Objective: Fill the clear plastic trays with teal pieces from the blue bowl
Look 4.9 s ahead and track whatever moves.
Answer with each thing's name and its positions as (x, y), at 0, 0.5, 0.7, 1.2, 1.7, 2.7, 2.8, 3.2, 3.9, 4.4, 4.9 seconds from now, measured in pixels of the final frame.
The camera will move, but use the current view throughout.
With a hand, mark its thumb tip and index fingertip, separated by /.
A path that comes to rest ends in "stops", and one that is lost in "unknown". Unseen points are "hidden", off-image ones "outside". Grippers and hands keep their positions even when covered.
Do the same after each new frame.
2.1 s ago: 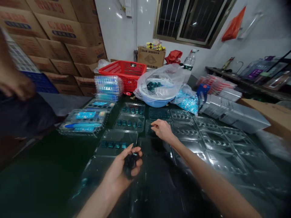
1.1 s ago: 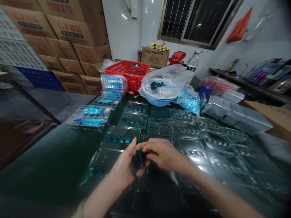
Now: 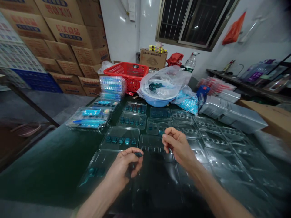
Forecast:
handful of teal pieces: (133, 163) (135, 156) (134, 155) (136, 157) (134, 156) (136, 171) (137, 171) (135, 160) (128, 165) (128, 158) (131, 162)
teal piece: (161, 133) (151, 151) (151, 156) (152, 150) (152, 150) (149, 156) (150, 155) (161, 126) (155, 129) stops
left hand: (140, 156)/(143, 152) (150, 155)/(149, 157) (148, 152)/(146, 159) (149, 150)/(149, 157) (147, 149)/(147, 154) (146, 150)/(145, 157) (148, 151)/(147, 154) (142, 145)/(145, 145) (137, 147)/(140, 145) (141, 152)/(139, 159) (147, 161)/(141, 163)
right hand: (162, 139)/(163, 140) (155, 156)/(155, 153) (155, 156)/(150, 152) (152, 156)/(153, 155) (152, 155)/(156, 153) (152, 162)/(150, 157) (152, 163)/(151, 159) (162, 131)/(161, 129) (156, 129)/(153, 125) (144, 159)/(143, 162) (150, 164)/(145, 169)

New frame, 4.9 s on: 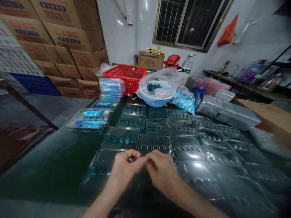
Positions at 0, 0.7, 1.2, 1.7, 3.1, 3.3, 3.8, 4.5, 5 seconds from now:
handful of teal pieces: (131, 159) hidden hidden hidden (131, 152) (129, 150) (137, 151) (142, 169) (141, 163)
teal piece: hidden (147, 157) (152, 160) (152, 155) (158, 128) stops
teal piece: hidden hidden hidden hidden hidden hidden (146, 152) (150, 153) (167, 125)
left hand: (147, 157)/(141, 160) (148, 157)/(150, 158) (156, 158)/(154, 169) (151, 151)/(151, 160) (133, 140)/(138, 141) (131, 139)/(136, 138) (136, 141)/(140, 138) (149, 150)/(150, 156) (146, 146)/(148, 150)
right hand: (149, 161)/(145, 165) (152, 162)/(152, 165) (157, 162)/(155, 158) (154, 157)/(153, 155) (158, 127)/(159, 126) (154, 131)/(154, 122) (149, 155)/(146, 151) (151, 158)/(151, 153) (168, 126)/(167, 124)

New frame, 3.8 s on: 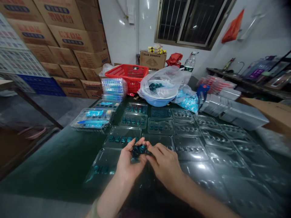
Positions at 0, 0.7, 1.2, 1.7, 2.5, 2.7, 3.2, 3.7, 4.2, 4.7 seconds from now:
handful of teal pieces: (138, 150) (143, 169) (142, 162) (143, 157) (138, 149) (139, 150) (133, 159) (134, 161) (139, 160) (141, 159)
teal piece: (147, 152) (152, 153) (169, 124) (166, 127) stops
teal piece: hidden hidden hidden hidden hidden hidden (145, 153) (147, 153) (152, 159) (154, 156)
left hand: (137, 140)/(142, 138) (151, 150)/(152, 156) (148, 146)/(150, 149) (148, 144)/(150, 147) (138, 138)/(141, 140) (138, 139)/(141, 141) (146, 156)/(147, 150) (146, 157)/(148, 153) (152, 162)/(151, 161) (152, 158)/(150, 160)
right hand: (151, 155)/(147, 151) (153, 158)/(152, 152) (170, 125)/(169, 123) (167, 126)/(166, 126) (139, 163)/(143, 164) (140, 162)/(142, 166) (148, 159)/(147, 153) (152, 159)/(147, 155) (155, 157)/(154, 160) (158, 155)/(160, 153)

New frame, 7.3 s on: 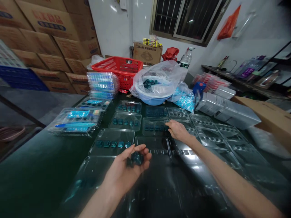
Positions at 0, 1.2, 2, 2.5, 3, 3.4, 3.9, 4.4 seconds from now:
handful of teal pieces: (136, 159) (129, 173) (130, 166) (142, 174) (144, 162) (145, 159) (145, 162) (147, 170)
teal piece: hidden (144, 166) (142, 165) (152, 174) (176, 125) (174, 127) stops
teal piece: hidden hidden hidden hidden hidden hidden (153, 164) (159, 171)
left hand: (136, 146)/(143, 146) (143, 167)/(143, 172) (142, 166)/(142, 164) (156, 169)/(154, 171) (146, 162)/(146, 153) (146, 155)/(145, 150) (150, 164)/(149, 154) (156, 171)/(156, 162)
right hand: (169, 129)/(165, 125) (148, 167)/(144, 170) (150, 172)/(142, 168) (159, 179)/(155, 174) (178, 126)/(176, 124) (175, 128)/(173, 127) (157, 167)/(151, 161) (160, 172)/(160, 167)

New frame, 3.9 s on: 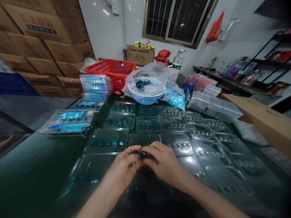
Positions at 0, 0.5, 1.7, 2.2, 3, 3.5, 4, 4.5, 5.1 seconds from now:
handful of teal pieces: (137, 154) (139, 161) (147, 162) (141, 154) (142, 152) hidden hidden hidden hidden
teal piece: (143, 154) (148, 159) (156, 154) (172, 124) stops
teal piece: hidden hidden hidden hidden hidden (150, 157) (153, 158) (168, 140) (174, 124)
left hand: (141, 156)/(141, 147) (147, 161)/(148, 154) (154, 147)/(156, 155) (145, 143)/(148, 146) (145, 146)/(146, 144) (149, 152)/(151, 149) (152, 151)/(152, 160) (154, 149)/(157, 151) (149, 152)/(152, 141)
right hand: (149, 158)/(143, 153) (150, 162)/(151, 158) (163, 157)/(160, 154) (173, 123)/(172, 122) (165, 132)/(164, 123) (156, 159)/(156, 161) (158, 163)/(156, 158) (172, 141)/(170, 138) (177, 124)/(175, 126)

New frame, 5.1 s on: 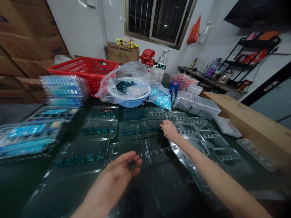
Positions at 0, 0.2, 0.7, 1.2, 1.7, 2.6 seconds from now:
teal piece: (132, 165) (132, 164) (135, 167) (137, 173) (139, 174) (166, 126)
left hand: (131, 167)/(135, 153) (129, 170)/(133, 149) (134, 172)/(134, 159) (137, 177)/(142, 168) (143, 171)/(141, 167) (127, 150)/(128, 147)
right hand: (164, 127)/(162, 129) (162, 129)/(160, 125) (142, 169)/(138, 169) (143, 172)/(140, 176) (147, 177)/(142, 172) (165, 125)/(166, 124)

